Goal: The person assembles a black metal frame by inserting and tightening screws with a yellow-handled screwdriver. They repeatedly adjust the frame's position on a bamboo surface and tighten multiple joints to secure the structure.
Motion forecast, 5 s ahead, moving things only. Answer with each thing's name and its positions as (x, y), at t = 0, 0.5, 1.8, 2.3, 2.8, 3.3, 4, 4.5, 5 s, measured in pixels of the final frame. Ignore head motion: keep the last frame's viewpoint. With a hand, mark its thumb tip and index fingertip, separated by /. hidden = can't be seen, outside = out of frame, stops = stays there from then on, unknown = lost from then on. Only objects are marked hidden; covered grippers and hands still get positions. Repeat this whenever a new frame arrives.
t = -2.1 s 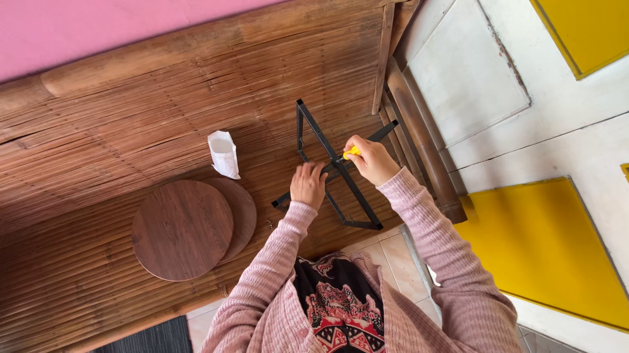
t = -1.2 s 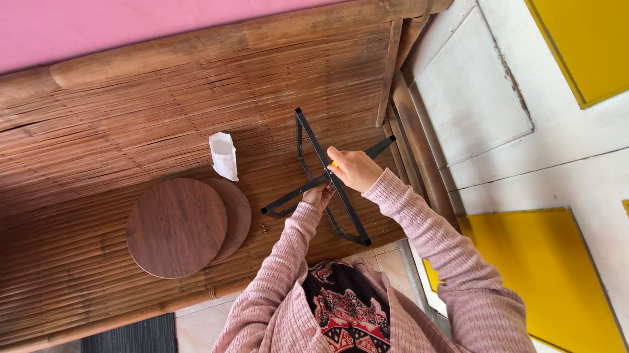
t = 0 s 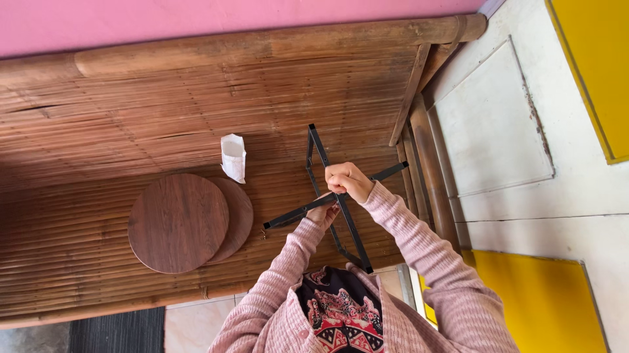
yellow-handled screwdriver: (340, 182) (341, 185) (351, 194) (349, 184) (341, 192) (347, 184) (347, 193) (344, 186) (339, 184)
right hand: (332, 179)/(342, 188) (332, 179)/(350, 190) (343, 197)/(357, 195) (341, 190)/(353, 183) (338, 185)/(344, 201) (337, 183)/(358, 187) (349, 199)/(351, 201) (340, 172)/(348, 189) (327, 173)/(340, 189)

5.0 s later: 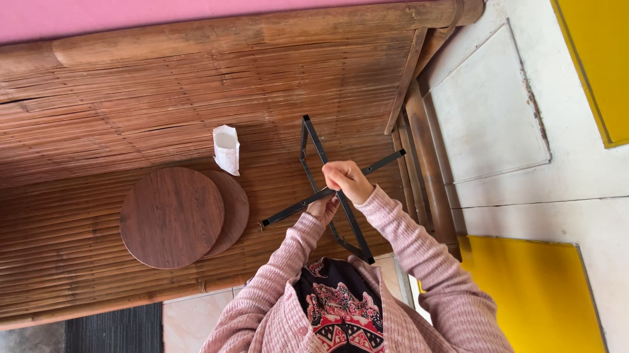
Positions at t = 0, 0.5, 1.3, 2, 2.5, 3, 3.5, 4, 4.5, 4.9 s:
yellow-handled screwdriver: (339, 178) (352, 177) (350, 181) (341, 183) (323, 156) (342, 175) (338, 183) (334, 180) (340, 179) (339, 188)
right hand: (327, 168)/(340, 184) (341, 168)/(351, 184) (336, 180)/(352, 180) (335, 192)/(337, 179) (309, 160)/(324, 147) (329, 181)/(337, 177) (331, 191)/(331, 185) (326, 185)/(327, 187) (340, 167)/(344, 184) (338, 191)/(347, 194)

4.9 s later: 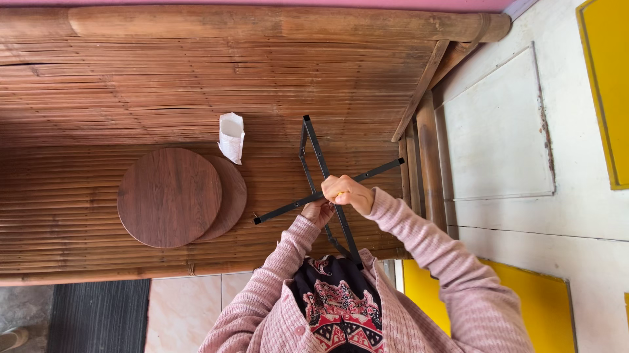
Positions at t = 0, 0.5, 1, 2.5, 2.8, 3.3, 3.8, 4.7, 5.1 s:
right hand: (339, 197)/(347, 200) (333, 174)/(342, 191) (331, 170)/(339, 181) (342, 188)/(339, 188) (334, 180)/(355, 178) (331, 193)/(336, 174) (338, 188)/(342, 189) (340, 183)/(359, 181) (334, 192)/(344, 177)

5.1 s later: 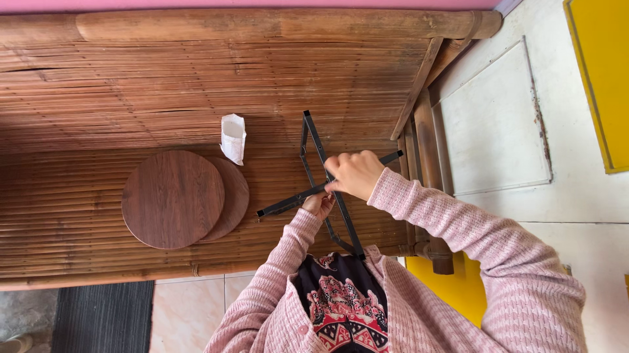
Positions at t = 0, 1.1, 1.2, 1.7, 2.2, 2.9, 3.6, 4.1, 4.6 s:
yellow-handled screwdriver: (338, 179) (337, 179) (338, 177) (338, 175) (337, 179) (332, 165) (343, 180) (341, 176) (337, 178)
right hand: (335, 187)/(345, 172) (336, 180)/(338, 172) (337, 181)/(355, 175) (332, 181)/(342, 162) (335, 187)/(336, 173) (326, 169)/(340, 167) (341, 177)/(343, 167) (334, 183)/(346, 170) (333, 185)/(338, 174)

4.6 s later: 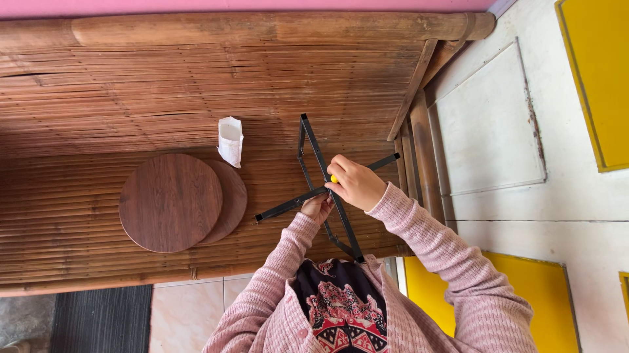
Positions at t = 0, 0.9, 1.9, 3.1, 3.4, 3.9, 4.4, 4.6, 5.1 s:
yellow-handled screwdriver: (334, 179) (335, 177) (356, 191) (374, 194) stops
right hand: (330, 186)/(335, 175) (331, 182)/(331, 166) (355, 169)/(356, 174) (333, 185)/(339, 184) stops

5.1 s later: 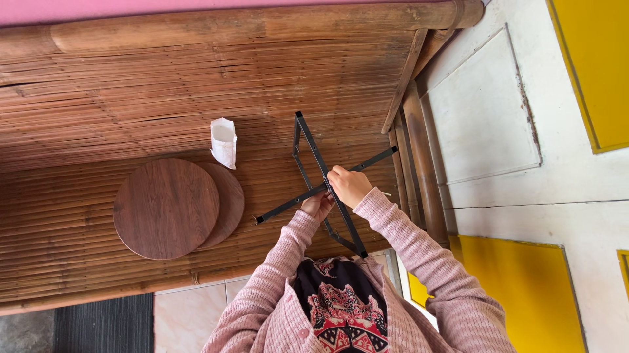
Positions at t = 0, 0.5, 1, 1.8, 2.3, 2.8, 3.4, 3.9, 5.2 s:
yellow-handled screwdriver: (372, 190) (371, 191) (356, 172) (341, 169) (340, 170) stops
right hand: (330, 181)/(335, 179) (329, 182)/(334, 180) (354, 164)/(348, 157) (340, 160)/(339, 156) (332, 167)/(336, 160) (344, 175)/(335, 167) (341, 175)/(334, 166) (337, 168)/(329, 156) (341, 167)/(337, 165)

